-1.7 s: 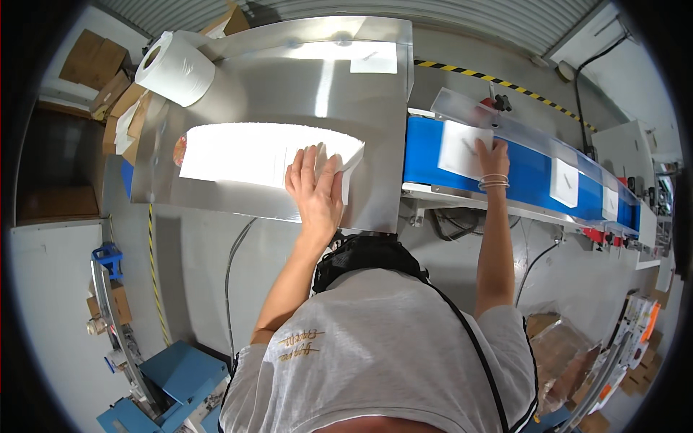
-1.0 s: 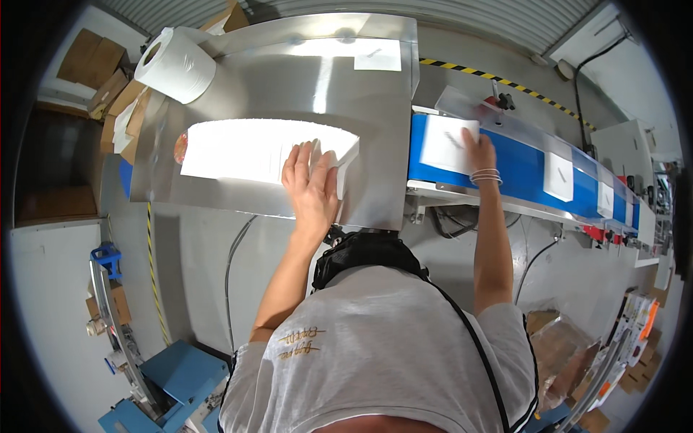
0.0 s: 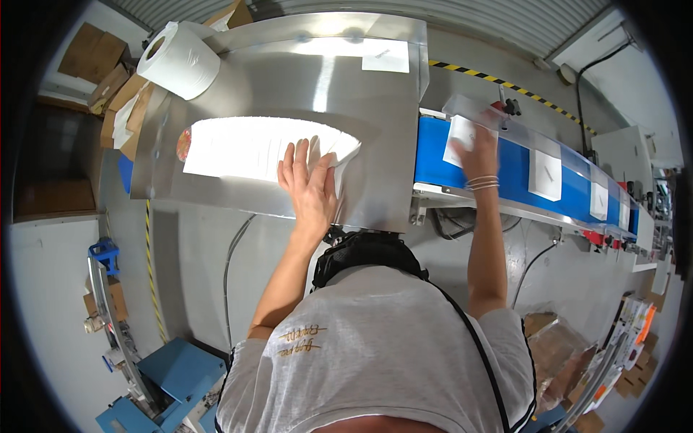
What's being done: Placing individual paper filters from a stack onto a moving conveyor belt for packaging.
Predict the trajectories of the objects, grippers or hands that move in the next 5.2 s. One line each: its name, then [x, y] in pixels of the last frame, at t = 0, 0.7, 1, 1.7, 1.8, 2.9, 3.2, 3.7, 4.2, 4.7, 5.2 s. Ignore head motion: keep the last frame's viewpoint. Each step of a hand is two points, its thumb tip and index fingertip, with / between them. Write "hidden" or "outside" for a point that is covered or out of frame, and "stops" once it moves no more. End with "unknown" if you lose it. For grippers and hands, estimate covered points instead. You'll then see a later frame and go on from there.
stack of white paper filters: [269, 149] [261, 148] [257, 149] [256, 147] [250, 148] [247, 146] [246, 146] [245, 143] [243, 146] stops
white paper filter: [468, 142] [549, 177] [549, 177] [549, 177] [549, 177] hidden hidden hidden hidden hidden hidden
white paper filter: hidden [461, 148] [572, 186] [572, 186] [572, 186] [572, 186] [572, 186] hidden hidden hidden hidden
white paper filter: hidden hidden [342, 156] [490, 157] [490, 157] [490, 157] [490, 157] [490, 157] [490, 157] hidden hidden
white paper filter: hidden hidden hidden hidden [316, 152] [556, 166] stops
white paper filter: hidden hidden hidden hidden hidden [237, 133] [418, 140] [547, 160] stops
white paper filter: hidden hidden hidden hidden hidden hidden hidden [288, 133] [452, 144] [547, 171] [547, 171]
white paper filter: hidden hidden hidden hidden hidden hidden hidden hidden hidden [255, 142] [454, 142]
left hand: [327, 173]/[328, 157] [315, 172]/[316, 154] [319, 174]/[324, 158] [308, 171]/[311, 155] [309, 172]/[312, 157] [304, 167]/[298, 148] [290, 164]/[287, 147] [297, 165]/[293, 146] [281, 163]/[279, 146] [283, 162]/[270, 139] [271, 160]/[271, 143]
right hand: [453, 146]/[470, 130] [468, 138]/[485, 138] [378, 161]/[378, 131] [431, 143]/[445, 121] [376, 157]/[374, 128] [339, 154]/[335, 135] [452, 134]/[456, 140] [328, 157]/[324, 130] [470, 139]/[487, 140] [321, 149]/[322, 131] [464, 136]/[485, 125]

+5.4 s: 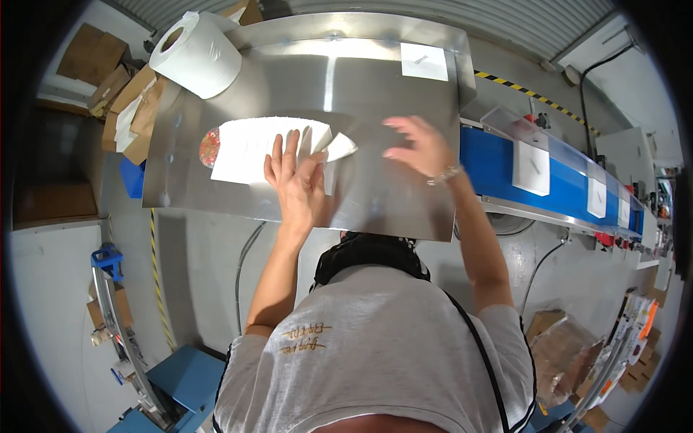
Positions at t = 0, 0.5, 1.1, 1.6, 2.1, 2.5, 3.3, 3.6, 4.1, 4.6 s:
stack of white paper filters: [271, 150] [275, 149] [267, 149] [266, 150] [260, 148] [262, 150] [261, 146] [260, 149] stops
white paper filter: [340, 147] [448, 155] [548, 179] [548, 179] [548, 179] [548, 179] hidden hidden hidden hidden
white paper filter: hidden hidden [323, 153] [491, 154] [619, 213] [619, 213] [619, 213] [619, 213] hidden hidden
white paper filter: hidden hidden hidden hidden [304, 155] [480, 154] [573, 189] stops
white paper filter: hidden hidden hidden hidden hidden hidden [387, 150] [485, 151] [548, 189] [548, 189]
white paper filter: hidden hidden hidden hidden hidden hidden hidden hidden [285, 155] [475, 146]
left hand: [316, 169]/[320, 152] [305, 169]/[302, 149] [312, 166]/[305, 144] [297, 166]/[298, 148] [306, 163]/[289, 136] [288, 161]/[287, 144] [277, 158]/[271, 138] [277, 160]/[277, 142] [288, 160]/[281, 140] [269, 160]/[270, 141]
right hand: [394, 153]/[394, 123] [459, 143]/[462, 140] [341, 154]/[337, 132] [498, 145]/[514, 143] [339, 148]/[336, 129] [496, 145]/[504, 147] [403, 133]/[409, 129] [493, 142]/[507, 140] [314, 151]/[311, 125] [486, 145]/[503, 133]

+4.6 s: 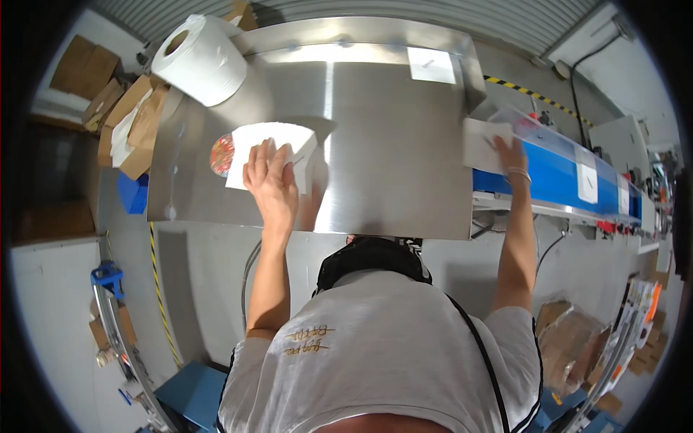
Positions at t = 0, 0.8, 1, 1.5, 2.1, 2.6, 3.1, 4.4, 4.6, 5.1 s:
stack of white paper filters: [271, 156] [264, 158] [271, 154] [255, 150] [286, 152] [420, 174] [417, 175] [406, 160] [400, 166] [392, 166]
white paper filter: [486, 145] [583, 183] [583, 183] [583, 183] [583, 183] [583, 183] hidden hidden hidden hidden
white paper filter: hidden [394, 151] [467, 148] [517, 156] [517, 156] [517, 156] [517, 156] hidden hidden hidden
white paper filter: hidden hidden hidden [265, 186] [457, 163] [534, 162] [644, 208] stops
white paper filter: hidden hidden hidden hidden hidden hidden hidden [448, 190] [487, 177] [561, 174]
left hand: [286, 167]/[287, 147] [269, 167]/[264, 146] [272, 166]/[272, 147] [279, 169]/[283, 157] [280, 165]/[266, 145] [410, 192]/[410, 163] [410, 199]/[421, 180] [405, 189]/[412, 172] [388, 183]/[388, 155] [385, 189]/[393, 169]
right hand: [491, 144]/[506, 131] [397, 135]/[398, 132] [485, 154]/[485, 144] [323, 154]/[313, 130] [406, 140]/[407, 138] [527, 154]/[538, 153] [456, 189]/[456, 157] [439, 182]/[439, 163] [485, 158]/[489, 156] [499, 163]/[505, 140]

